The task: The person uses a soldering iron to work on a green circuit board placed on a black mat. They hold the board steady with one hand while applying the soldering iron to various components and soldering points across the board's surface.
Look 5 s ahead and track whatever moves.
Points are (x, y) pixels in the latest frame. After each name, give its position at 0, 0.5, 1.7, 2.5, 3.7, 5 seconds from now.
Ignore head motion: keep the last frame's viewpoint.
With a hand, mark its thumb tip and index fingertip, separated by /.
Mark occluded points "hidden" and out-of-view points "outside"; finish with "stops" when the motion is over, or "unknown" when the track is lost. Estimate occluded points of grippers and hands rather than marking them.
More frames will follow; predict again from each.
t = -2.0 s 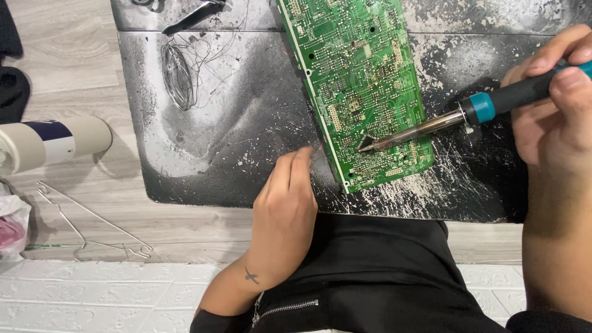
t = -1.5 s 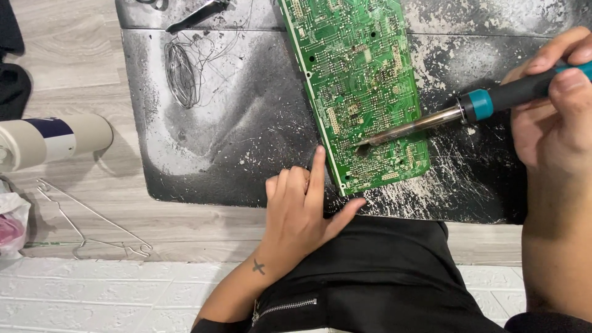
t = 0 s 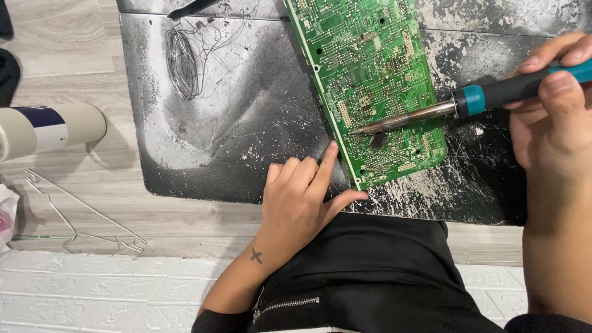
soldering iron with teal and black handle: (473, 100) (481, 98) (481, 94) (484, 93) (483, 91) (480, 91)
right hand: (556, 76)/(566, 60) (569, 76)/(576, 62) (568, 67)/(567, 58) (568, 65)/(562, 53) (561, 60)/(558, 56) (556, 59)/(557, 50)

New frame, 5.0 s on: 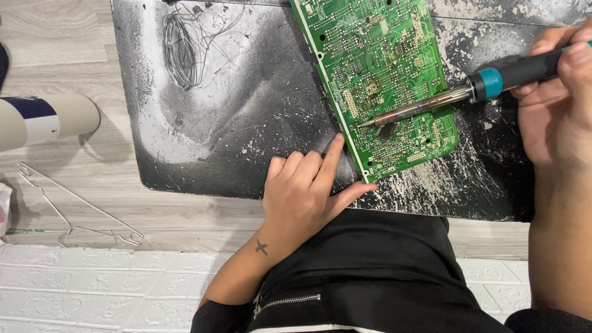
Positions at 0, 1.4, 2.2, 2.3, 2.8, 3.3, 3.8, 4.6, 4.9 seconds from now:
right hand: (573, 50)/(574, 41) (572, 55)/(568, 50) (570, 59)/(564, 52) (570, 61)/(565, 46) (570, 58)/(564, 54) (570, 61)/(559, 54) (574, 61)/(568, 42) (573, 60)/(559, 57) (571, 60)/(560, 54)

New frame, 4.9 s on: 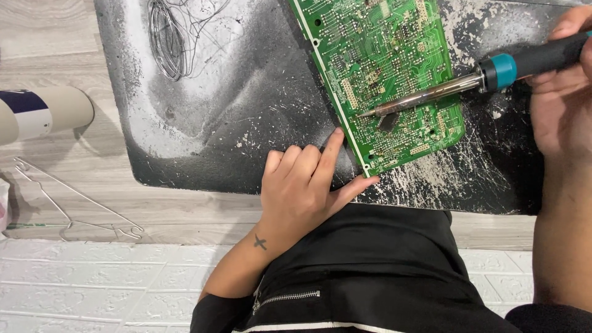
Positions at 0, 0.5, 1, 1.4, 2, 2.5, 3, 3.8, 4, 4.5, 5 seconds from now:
left hand: (379, 180)/(338, 131) (379, 179)/(338, 131) (379, 179)/(338, 130) (378, 180)/(337, 132) (378, 180)/(337, 132) (378, 180)/(338, 133) (378, 181)/(337, 132) (379, 183)/(339, 130) (357, 168)/(338, 134) (354, 160)/(343, 134) (357, 160)/(345, 136)
right hand: (590, 41)/(578, 35) outside/(574, 32) (588, 43)/(576, 34) outside/(569, 36) outside/(565, 35) (591, 42)/(568, 35) (587, 43)/(569, 39) (586, 44)/(580, 34) (588, 42)/(582, 26) (588, 44)/(582, 31) outside/(567, 39)

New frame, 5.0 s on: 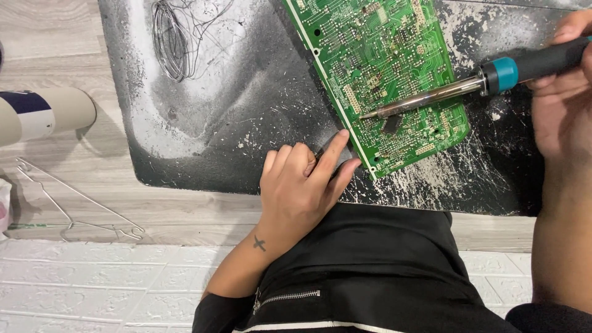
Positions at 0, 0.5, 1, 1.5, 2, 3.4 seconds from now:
soldering iron with teal and black handle: (504, 74) (510, 72) (516, 65) (583, 39) outside outside
green circuit board: (371, 50) (370, 50) (373, 58) (373, 49) (403, 35) (387, 48)
left hand: (357, 160)/(345, 136) (357, 160)/(344, 136) (386, 191)/(349, 137) (406, 203)/(332, 123) (388, 197)/(337, 124) (303, 191)/(255, 114)
right hand: (591, 47)/(565, 40) outside/(570, 36) outside outside outside outside

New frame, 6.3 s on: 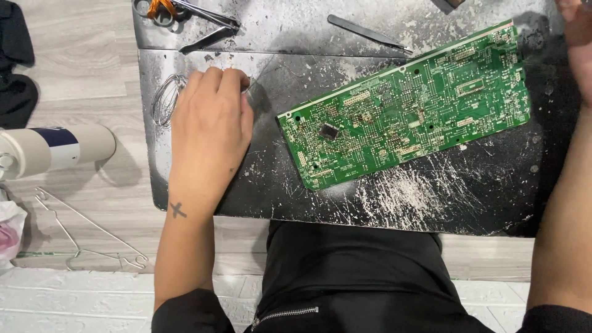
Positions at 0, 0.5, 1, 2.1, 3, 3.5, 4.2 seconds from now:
soldering iron with teal and black handle: hidden hidden (573, 8) (547, 55) (475, 106) (459, 108) (460, 108)
coil of solder wire: (168, 100) (162, 111) (192, 114) (212, 89) (222, 96) stops
left hand: (239, 97)/(239, 90) (242, 117)/(245, 106) (275, 118)/(282, 119) (296, 112)/(280, 110) (305, 140)/(300, 147) stops

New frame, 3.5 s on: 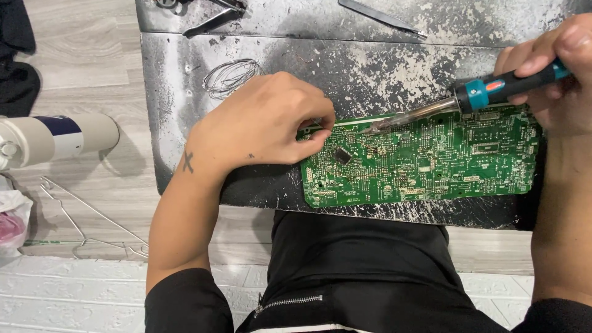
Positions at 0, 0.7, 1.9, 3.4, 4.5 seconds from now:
soldering iron with teal and black handle: (475, 94) (477, 95) (481, 94) (487, 93) (499, 92)
coil of solder wire: (231, 78) (231, 79) (229, 77) (175, 70) (175, 70)
left hand: (317, 128)/(312, 135) (318, 129)/(312, 135) (310, 126)/(306, 130) (332, 111)/(332, 104) (330, 106)/(326, 107)
right hand: (559, 39)/(528, 70) (562, 41)/(524, 70) (551, 69)/(525, 72) (552, 76)/(529, 70) (545, 79)/(533, 84)

